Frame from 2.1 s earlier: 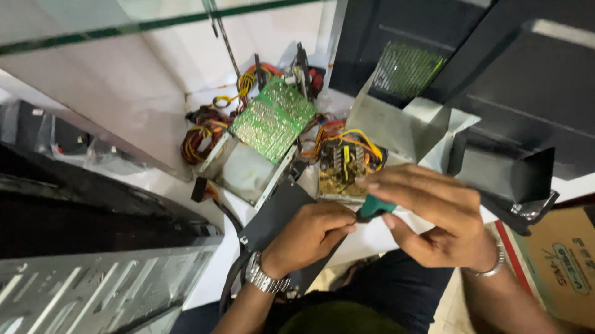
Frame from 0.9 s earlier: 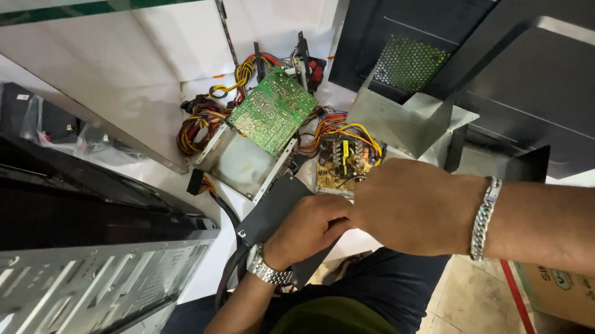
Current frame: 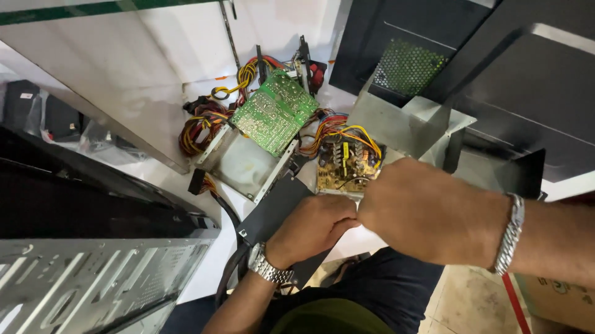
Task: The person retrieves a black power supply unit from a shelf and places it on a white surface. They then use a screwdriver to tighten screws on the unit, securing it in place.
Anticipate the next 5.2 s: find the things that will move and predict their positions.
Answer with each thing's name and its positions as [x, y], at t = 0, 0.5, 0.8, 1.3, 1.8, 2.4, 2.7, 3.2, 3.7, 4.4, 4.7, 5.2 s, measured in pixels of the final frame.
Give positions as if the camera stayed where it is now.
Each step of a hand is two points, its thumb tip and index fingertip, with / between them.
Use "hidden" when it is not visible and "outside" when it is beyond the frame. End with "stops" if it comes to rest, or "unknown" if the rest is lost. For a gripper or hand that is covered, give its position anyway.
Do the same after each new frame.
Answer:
green and black screwdriver: hidden [356, 216] [359, 213] [355, 214] hidden hidden hidden hidden [390, 210] [392, 255] [381, 262] [412, 238]
left hand: [360, 222]/[352, 223] [353, 235]/[353, 212] [350, 242]/[345, 212] [348, 237]/[348, 207] [363, 219]/[359, 223] [360, 221]/[362, 221] [366, 220]/[353, 226] [361, 220]/[353, 225] [352, 227]/[358, 207] [364, 237]/[367, 216] [363, 254]/[371, 228] [369, 253]/[376, 237]
right hand: [385, 210]/[409, 229] [382, 212]/[386, 222] [386, 207]/[416, 220] [390, 210]/[409, 232] [373, 233]/[396, 230] [369, 229]/[375, 229] [378, 218]/[386, 228] [370, 223]/[371, 224] [398, 221]/[416, 213] [382, 267]/[395, 245] [361, 264]/[366, 252] [399, 235]/[397, 237]

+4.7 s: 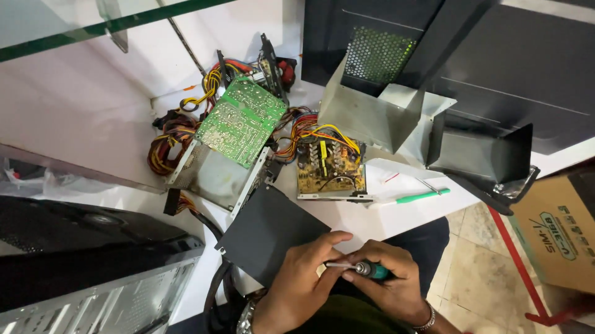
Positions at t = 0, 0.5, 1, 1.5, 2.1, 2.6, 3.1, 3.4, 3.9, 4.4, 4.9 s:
green and black screwdriver: [364, 268] [397, 238] [390, 193] [391, 253] [380, 223] [376, 243] [327, 261] [293, 264] [288, 262] [278, 266] [271, 264]
green and white toothbrush: [411, 198] [411, 198] [411, 198] [411, 198] [411, 198] [411, 198] [411, 198] [403, 193] [431, 206] [477, 204] [465, 209]
left hand: [345, 263]/[351, 234] [349, 262]/[357, 243] [351, 264]/[353, 244] [368, 276]/[361, 234] [299, 241]/[304, 221] [301, 252]/[304, 235] [316, 261]/[321, 255] [278, 249]/[291, 253] [280, 243]/[299, 255] [270, 244]/[289, 256] [258, 246]/[279, 254]
right hand: [344, 272]/[349, 259] [383, 237]/[382, 238] [394, 198]/[395, 191] [383, 247]/[380, 241] [365, 223]/[376, 223] [363, 243]/[369, 240] [387, 264]/[377, 235] [404, 197]/[403, 194] [426, 212]/[422, 201] [483, 213]/[483, 199] [462, 216]/[460, 199]

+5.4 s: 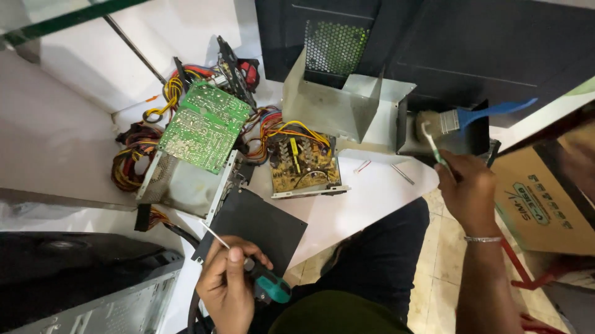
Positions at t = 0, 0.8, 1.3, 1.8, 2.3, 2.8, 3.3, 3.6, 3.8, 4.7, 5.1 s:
green and black screwdriver: [251, 266] [258, 266] [287, 276] [260, 266] [254, 250] [256, 257] [263, 258] [259, 266] [239, 280] [388, 210] [384, 208]
green and white toothbrush: [440, 158] [418, 138] [437, 154] stops
left hand: [237, 246]/[260, 256] [245, 244]/[266, 252] [287, 255]/[293, 261] [248, 237]/[256, 260] [244, 228]/[253, 248] [247, 235]/[254, 255] [252, 230]/[259, 245] [248, 236]/[255, 248] [228, 256]/[234, 267] [300, 280]/[257, 244] [298, 283]/[234, 232]
right hand: [441, 166]/[441, 152] [432, 144]/[427, 135] [426, 218]/[416, 223] [387, 193]/[405, 213] [396, 201]/[408, 213] [399, 207]/[408, 215] [386, 187]/[397, 202] [376, 215]/[377, 227] [316, 286]/[319, 287] [401, 219]/[398, 199] [404, 219]/[395, 197]

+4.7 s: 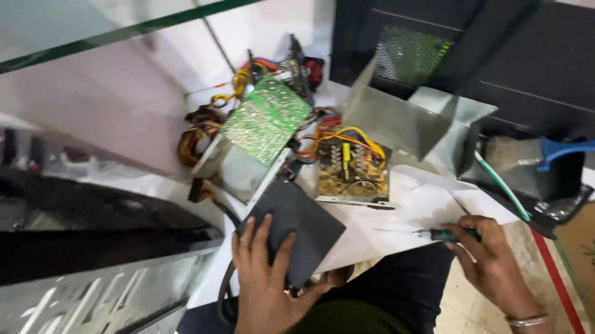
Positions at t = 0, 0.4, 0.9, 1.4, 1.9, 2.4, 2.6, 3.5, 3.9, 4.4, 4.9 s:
green and black screwdriver: [435, 235] [431, 232] [393, 261] [340, 280] [332, 282] [332, 306] [312, 305] [289, 303] [270, 300] [274, 306] [288, 302]
left hand: [329, 282]/[294, 237] [325, 285]/[275, 221] [325, 285]/[266, 229] [310, 282]/[274, 236] [309, 284]/[271, 235] [311, 286]/[280, 247] [311, 287]/[280, 250] [247, 312]/[264, 271] [287, 315]/[284, 282] [277, 322]/[285, 286] [284, 322]/[293, 284]
right hand: [448, 248]/[449, 226] [452, 249]/[447, 223] [416, 279]/[433, 237] [359, 291]/[370, 244] [346, 297]/[350, 255] [339, 325]/[342, 276] outside/[306, 279] [310, 330]/[307, 285] [288, 331]/[282, 288] outside/[288, 298] outside/[305, 306]

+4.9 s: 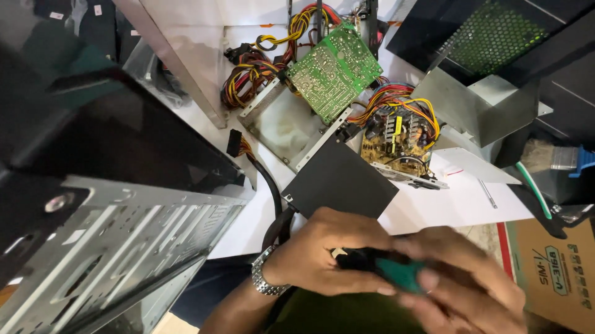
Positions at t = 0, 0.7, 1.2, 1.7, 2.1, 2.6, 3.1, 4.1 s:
green and black screwdriver: [386, 267] [389, 260] [399, 263] [388, 245] [366, 219] [335, 218] [325, 240] [422, 221]
left hand: [389, 287]/[399, 250] [394, 284]/[400, 242] [395, 278]/[395, 249] [392, 263]/[388, 234] [380, 239]/[380, 219] [359, 236]/[353, 208] [347, 243]/[341, 209] [320, 219]/[287, 191]
right hand: [400, 303]/[418, 273] [407, 301]/[422, 263] [416, 293]/[424, 258] [415, 286]/[444, 235] [353, 261]/[360, 232] [428, 219]/[426, 217] [466, 201]/[466, 195] [430, 238]/[488, 208]

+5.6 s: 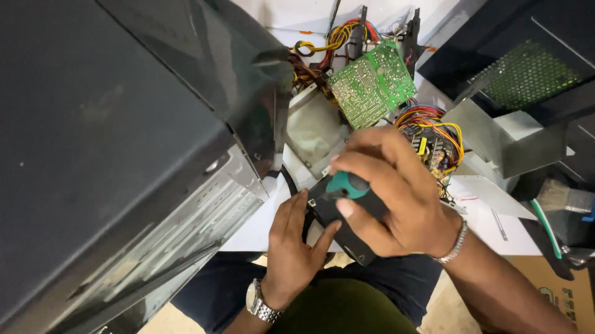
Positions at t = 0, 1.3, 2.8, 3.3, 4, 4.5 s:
green and black screwdriver: [342, 187] [348, 200] [356, 185] [357, 195] [327, 182] [345, 211]
left hand: [336, 224]/[306, 190] [346, 201]/[344, 181] [334, 199]/[336, 174] [322, 199]/[332, 181] [357, 214]/[342, 214] [377, 238]/[360, 247]
right hand: [341, 207]/[337, 161] [359, 214]/[338, 185] [368, 200]/[354, 155] [349, 214]/[349, 163] [351, 229]/[347, 204] [466, 231]/[461, 226]

